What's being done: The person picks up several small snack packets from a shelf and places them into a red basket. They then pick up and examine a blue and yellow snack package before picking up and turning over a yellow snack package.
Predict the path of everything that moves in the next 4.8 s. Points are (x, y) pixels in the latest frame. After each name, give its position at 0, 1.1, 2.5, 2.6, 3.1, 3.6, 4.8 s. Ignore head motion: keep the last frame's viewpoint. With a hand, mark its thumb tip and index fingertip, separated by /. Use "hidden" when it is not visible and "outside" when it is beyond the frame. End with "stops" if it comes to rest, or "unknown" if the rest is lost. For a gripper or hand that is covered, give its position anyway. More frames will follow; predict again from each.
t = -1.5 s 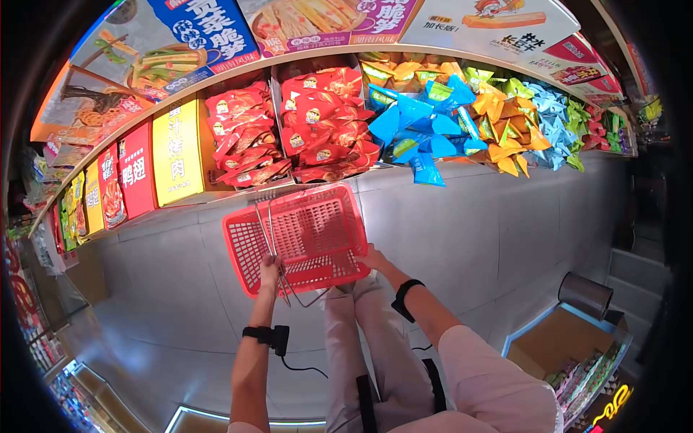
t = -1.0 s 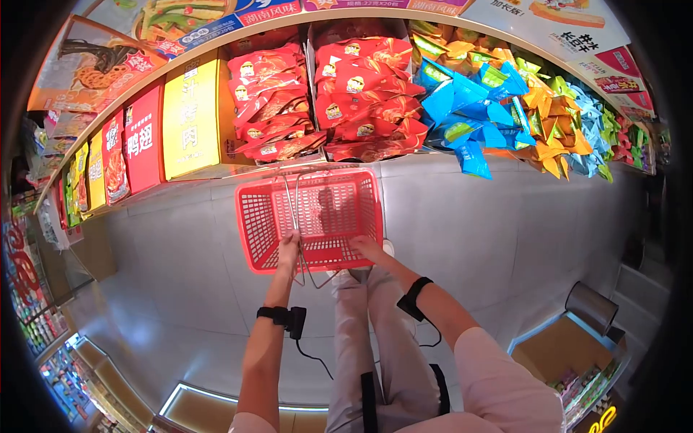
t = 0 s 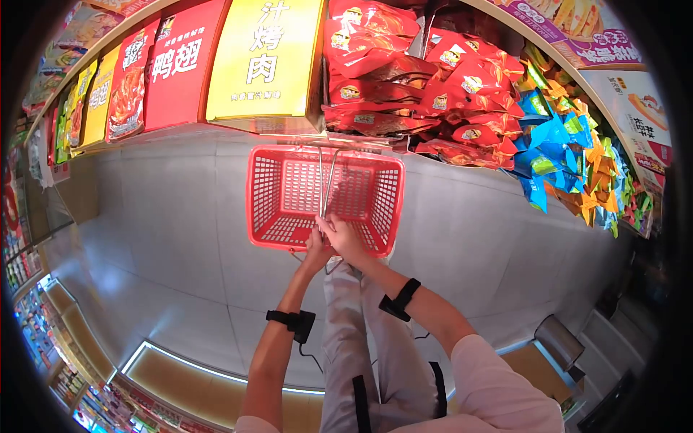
red shopping basket: (325, 200) (329, 198) (373, 238) stops
blue and yellow cheese biscuit pack: hidden hidden hidden hidden hidden (584, 202) (559, 342)
left hand: (339, 245)/(325, 227) (246, 214)/(242, 209) (560, 182)/(566, 170) (560, 174)/(563, 167) (560, 154)/(561, 148) (579, 198)/(586, 189) (589, 255)/(616, 257)
right hand: (318, 221)/(324, 225) (401, 217)/(405, 216) (568, 217)/(571, 211) (584, 204)/(587, 198) (588, 168)/(591, 166) (579, 172)/(585, 168) (582, 182)/(592, 174)

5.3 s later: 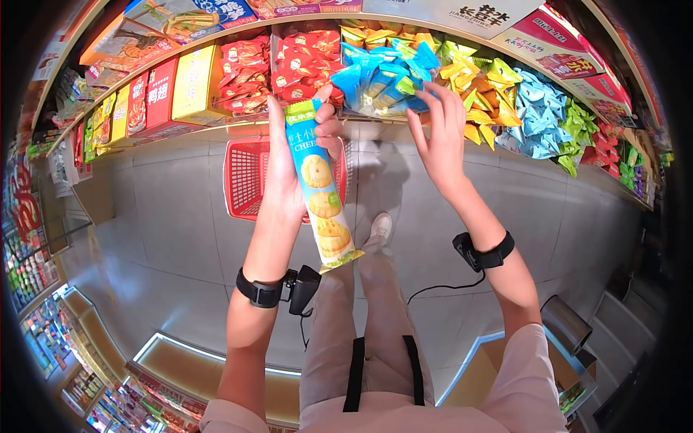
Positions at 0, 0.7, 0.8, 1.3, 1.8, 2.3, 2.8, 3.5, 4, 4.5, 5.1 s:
blue and yellow cheese biscuit pack: (319, 184) (312, 162) (313, 163) (300, 178) (300, 188) (304, 201) (285, 216) (233, 220) (239, 226) (241, 225) (296, 219)
left hand: (267, 96)/(332, 88) (245, 94)/(299, 74) (244, 97)/(298, 76) (297, 179)/(298, 127) (241, 170)/(284, 143) (266, 207)/(262, 175) (257, 229)/(244, 199) (210, 242)/(212, 191) (199, 252)/(216, 195) (205, 244)/(218, 200) (266, 206)/(280, 196)
right hand: (411, 113)/(421, 95) (350, 215)/(340, 192) (351, 217)/(343, 190) (348, 229)/(342, 203) (371, 213)/(351, 205) (386, 204)/(359, 206) (364, 218)/(342, 218) (326, 259)/(312, 217) (340, 238)/(316, 199) (336, 234)/(322, 189) (341, 247)/(334, 226)

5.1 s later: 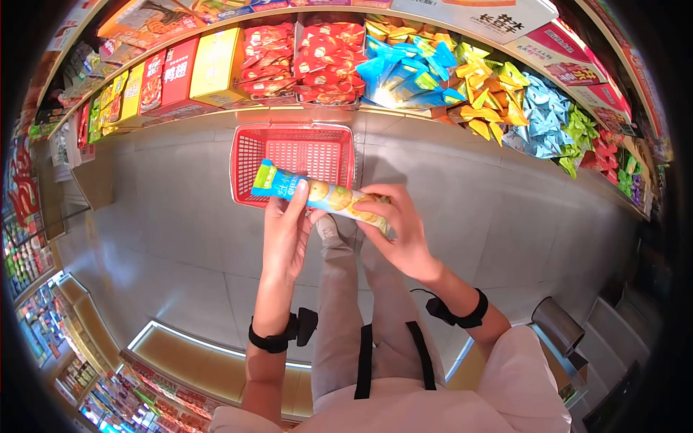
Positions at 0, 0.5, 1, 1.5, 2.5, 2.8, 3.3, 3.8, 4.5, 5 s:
blue and yellow cheese biscuit pack: (323, 196) (365, 176) (445, 165) (464, 164) (455, 96) (437, 90) (438, 88) (415, 87) (406, 85) hidden
left hand: (296, 181)/(306, 174) (356, 160)/(360, 157) (434, 166)/(426, 146) (393, 78)/(386, 66) (407, 85)/(410, 64) (395, 77)/(400, 58) (394, 63)/(398, 50) (381, 79)/(384, 74) (403, 98)/(410, 81) (394, 100)/(400, 80)
right hand: (364, 226)/(361, 203) (418, 185)/(409, 179) (443, 168)/(450, 159) (462, 165)/(471, 152) (445, 103)/(457, 86) (429, 96)/(441, 82) (432, 96)/(443, 83) (419, 95)/(430, 83) (412, 94)/(414, 88) (389, 66)/(383, 58)

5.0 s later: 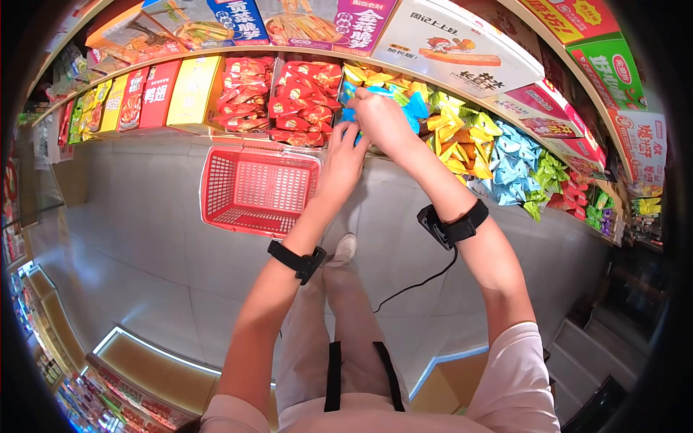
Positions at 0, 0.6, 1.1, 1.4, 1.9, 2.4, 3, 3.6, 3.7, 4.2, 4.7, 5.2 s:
left hand: (361, 151)/(369, 133) (363, 152)/(375, 132) (371, 158)/(375, 145) (376, 155)/(379, 141) (376, 151)/(380, 137) (368, 139)/(371, 122) (368, 127)/(368, 110) (388, 152)/(407, 126) (400, 154)/(417, 127) (391, 151)/(407, 125) unknown
right hand: (361, 117)/(356, 108) (399, 90)/(407, 96) (353, 119)/(356, 112) (365, 95)/(364, 93) (369, 102)/(373, 100) (384, 91)/(388, 89) (422, 132)/(424, 127) (430, 120)/(422, 108) (430, 123)/(424, 112) (423, 111)/(428, 111) (432, 107)/(418, 87) (415, 90)/(427, 94)

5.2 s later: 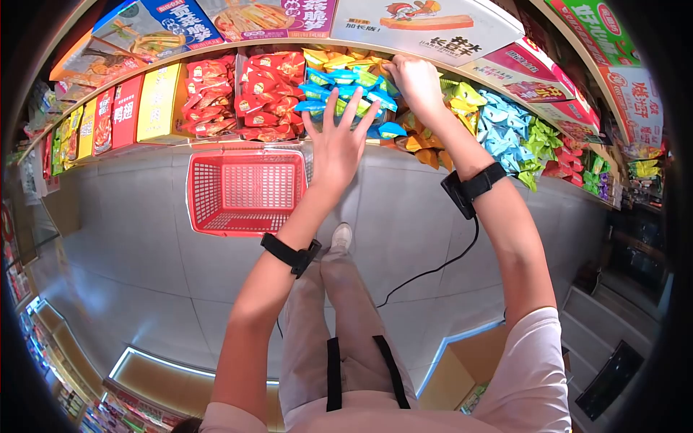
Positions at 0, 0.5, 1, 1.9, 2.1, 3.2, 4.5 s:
lime-yellow and white snack bag: hidden hidden hidden hidden hidden (487, 100) (455, 84)
left hand: (360, 132)/(378, 103) (353, 134)/(371, 105) (324, 162)/(327, 137) (313, 180)/(313, 158) (286, 193)/(286, 173) (426, 153)/(428, 140) (436, 145)/(440, 134)
right hand: (386, 67)/(400, 69) (418, 82)/(413, 73) (399, 137)/(394, 122) (399, 139)/(403, 122) (394, 185)/(395, 173) (458, 171)/(464, 156) (454, 83)/(459, 89)

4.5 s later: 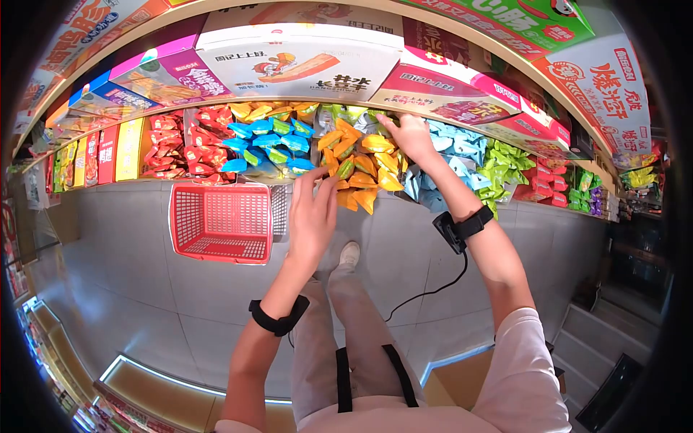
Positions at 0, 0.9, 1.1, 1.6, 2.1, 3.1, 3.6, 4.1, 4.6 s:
lime-yellow and white snack bag: (379, 117) (394, 123) (399, 128) (401, 124) (396, 122) (493, 236) (524, 215) (517, 183) (528, 181)
left hand: (332, 190)/(335, 179) (378, 122)/(378, 111) (377, 125)/(373, 118) (377, 116)/(366, 110) (377, 119)/(364, 116) (382, 119)/(367, 108) (385, 122)/(368, 111) (374, 125)/(364, 111) (378, 122)/(365, 106)
right hand: (377, 117)/(391, 120) (392, 127)/(383, 122) (401, 128)/(398, 121) (412, 128)/(409, 116) (416, 133)/(408, 118) (526, 226)/(528, 226) (552, 201)/(552, 198) (553, 161)/(551, 158) (554, 146)/(550, 124)

